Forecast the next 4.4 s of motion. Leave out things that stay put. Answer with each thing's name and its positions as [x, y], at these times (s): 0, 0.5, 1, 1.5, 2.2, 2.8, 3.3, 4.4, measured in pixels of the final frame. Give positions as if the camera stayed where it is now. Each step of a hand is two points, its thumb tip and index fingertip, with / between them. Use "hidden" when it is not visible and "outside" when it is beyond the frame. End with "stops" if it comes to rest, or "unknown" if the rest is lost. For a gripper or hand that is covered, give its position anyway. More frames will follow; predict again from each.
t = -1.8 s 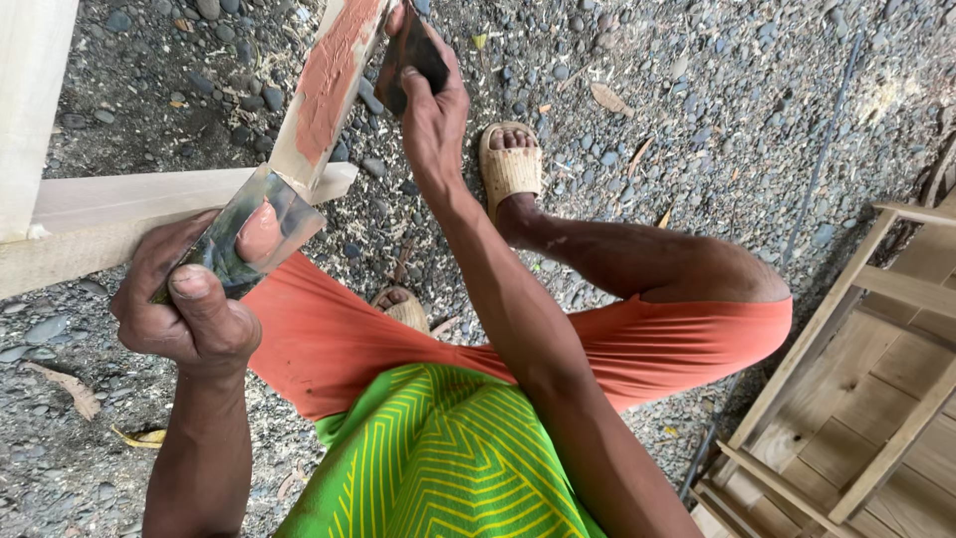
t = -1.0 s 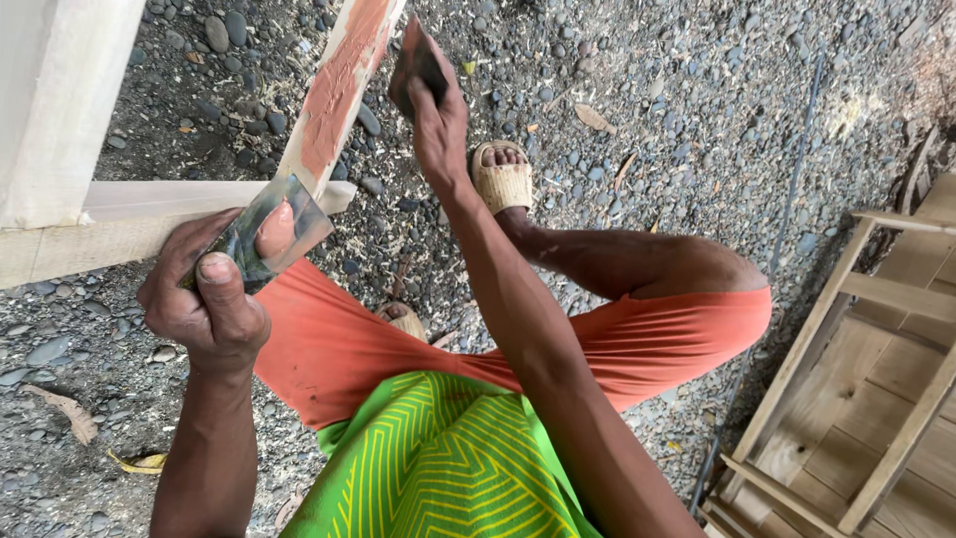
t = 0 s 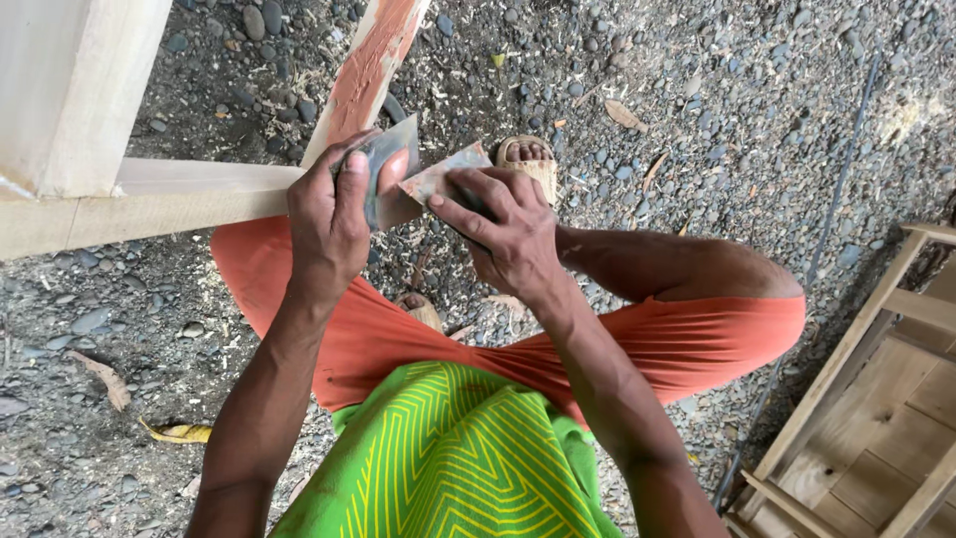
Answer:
wide metal scraper with putty blob: [381, 172] [312, 183] [300, 193] [298, 196] [323, 185] [387, 205] [376, 177] [308, 210]
small dark metal putty scraper: [453, 179] [424, 165] [415, 55] [414, 93] [412, 130] [486, 219] [464, 212] [398, 87]
left hand: [353, 154]/[370, 134] [256, 205]/[270, 154] [266, 225]/[267, 173] [257, 225]/[261, 175] [273, 191]/[288, 157] [332, 165]/[368, 152] [312, 160]/[341, 145] [259, 224]/[272, 194]
right hand: [457, 221]/[428, 195] [446, 188]/[409, 168] [417, 92]/[425, 38] [433, 116]/[421, 70] [428, 143]/[408, 107] [510, 252]/[473, 216] [497, 247]/[444, 241] [391, 113]/[393, 62]

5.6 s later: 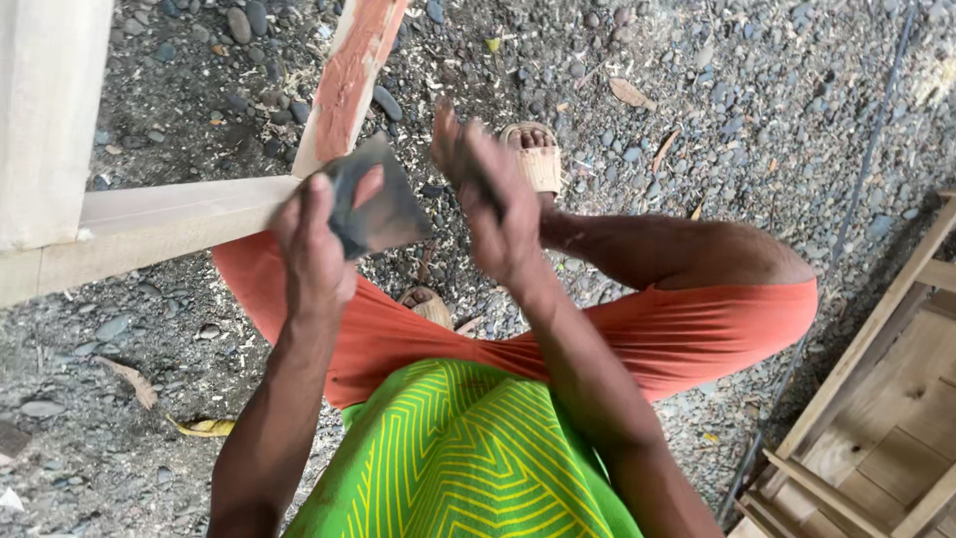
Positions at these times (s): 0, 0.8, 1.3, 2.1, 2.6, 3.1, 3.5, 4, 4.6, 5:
wide metal scraper with putty blob: [373, 200] [349, 263] [380, 177] [359, 174] [360, 165] [199, 239] [207, 220] [218, 222] [214, 217] [207, 221]
small dark metal putty scraper: [466, 157] [458, 211] [454, 234] [444, 218] [394, 200] [449, 143] [405, 101] [379, 85] [394, 123] [395, 107]
left hand: [319, 174]/[352, 162] [285, 237]/[325, 221] [318, 155]/[353, 138] [304, 153]/[340, 147] [315, 170]/[345, 146] [150, 282]/[154, 221] [149, 267]/[151, 211] [155, 261]/[159, 208] [158, 259]/[160, 206] [159, 268]/[153, 216]

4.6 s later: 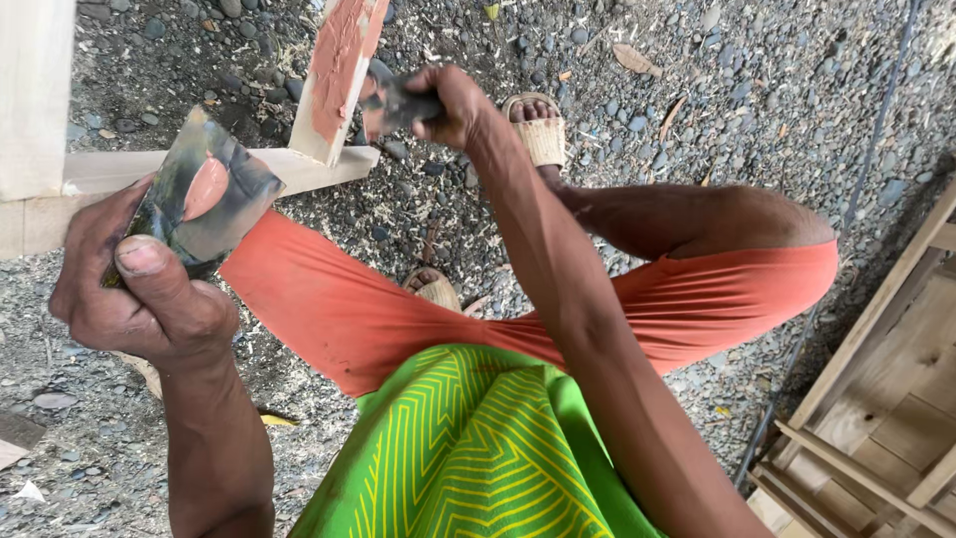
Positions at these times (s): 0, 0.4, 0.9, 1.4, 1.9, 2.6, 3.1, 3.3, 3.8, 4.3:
wide metal scraper with putty blob: [202, 194] [195, 200] [203, 186] [212, 195] [205, 190] [237, 147] [237, 171] [237, 199] [225, 190] [238, 182]
small dark metal putty scraper: [397, 105] [398, 88] [399, 65] [388, 76] [397, 75] [359, 6] [440, 114] [379, 175] [400, 44] hidden
left hand: [140, 238]/[145, 183] [143, 247]/[139, 195] [150, 231]/[143, 185] [153, 236]/[148, 184] [146, 233]/[142, 187] [181, 180]/[185, 131] [182, 213]/[196, 173] [180, 224]/[186, 176] [171, 228]/[168, 183] [182, 211]/[178, 173]

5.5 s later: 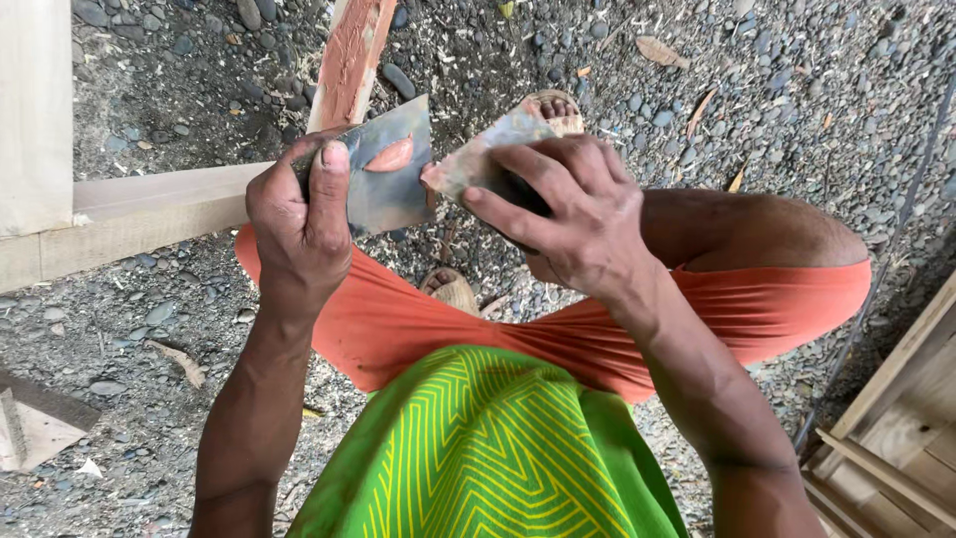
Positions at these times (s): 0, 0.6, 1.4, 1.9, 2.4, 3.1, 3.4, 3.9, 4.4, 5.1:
wide metal scraper with putty blob: [381, 167] [194, 238] [210, 231] [205, 226] [199, 244] [194, 252] [200, 256] [207, 261] [220, 243] [234, 224]
small dark metal putty scraper: [493, 164] [425, 110] [357, 96] [395, 126] [418, 68] [408, 89] [414, 75] [410, 92] [417, 92] [381, 48]
left hand: [329, 148]/[350, 143] [133, 283]/[124, 236] [144, 272]/[145, 230] [140, 273]/[142, 233] [140, 282]/[135, 251] [133, 296]/[119, 263] [142, 300]/[122, 268] [147, 298]/[128, 265] [160, 279]/[150, 238] [168, 258]/[174, 215]
right hand: [515, 226]/[463, 198] [435, 129]/[439, 86] [343, 107]/[371, 53] [417, 108]/[401, 107] [433, 44]/[419, 51] [418, 73]/[416, 77] [424, 69]/[419, 60] [421, 82]/[417, 82] [435, 89]/[434, 83] [352, 51]/[369, 56]

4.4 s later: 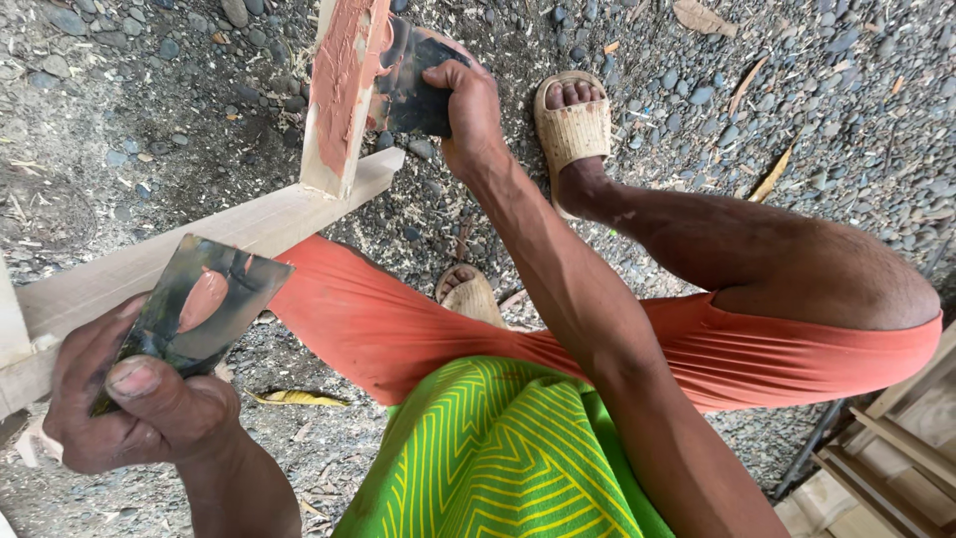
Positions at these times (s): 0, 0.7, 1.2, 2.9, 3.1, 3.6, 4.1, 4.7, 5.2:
wide metal scraper with putty blob: [203, 305] [210, 290] [197, 273] [184, 291] [170, 301] [401, 244] [368, 301] [368, 257] [379, 277]
small dark metal putty scraper: [412, 82] [363, 41] [385, 26] outside [414, 21] [518, 175] [479, 89] [344, 18] [410, 300]
left hand: [137, 364]/[128, 309] [137, 347]/[146, 285] [130, 326]/[140, 261] [123, 351]/[136, 299] [106, 355]/[117, 303] [334, 229]/[370, 197] [301, 283]/[336, 271] [308, 264]/[345, 230] [315, 274]/[376, 230]
right hand: [432, 77]/[430, 69] [331, 50]/[352, 52] outside outside unknown

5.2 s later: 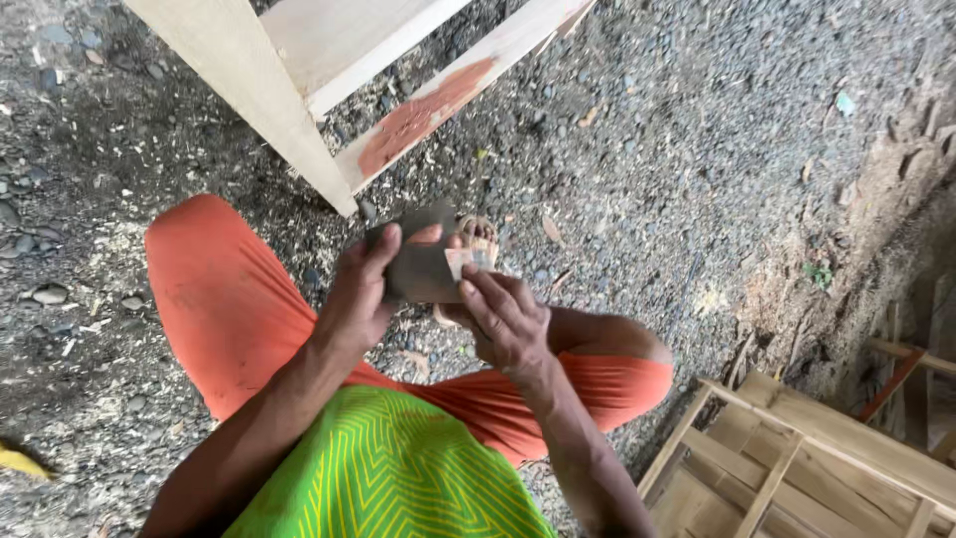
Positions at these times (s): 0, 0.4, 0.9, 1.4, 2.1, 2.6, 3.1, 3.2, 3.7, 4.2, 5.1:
wide metal scraper with putty blob: [421, 257] [345, 285] [340, 303] [357, 284] [348, 261] [265, 246] [244, 216] [245, 224] [241, 217] [231, 216] [229, 216]
small dark metal putty scraper: [471, 266] [492, 195] [382, 172] [418, 236] [427, 249] [425, 182] [394, 190] [414, 218] [426, 176] [416, 175] [418, 170]
left hand: [391, 231]/[426, 231] [309, 268]/[337, 264] [306, 281]/[323, 281] [324, 267]/[345, 261] [321, 240]/[343, 224] [214, 243]/[241, 254] [202, 217]/[217, 249] [198, 217]/[210, 256] [194, 215]/[208, 251] [182, 216]/[197, 252] [180, 218]/[204, 241]
right hand: [448, 304]/[462, 279] [490, 199]/[481, 185] [411, 170]/[374, 168] [423, 240]/[409, 225] [417, 298]/[412, 266] [429, 203]/[409, 186] [388, 222]/[370, 198] [414, 241]/[396, 215] [415, 203]/[393, 190] [405, 186]/[392, 170] [417, 194]/[400, 181]

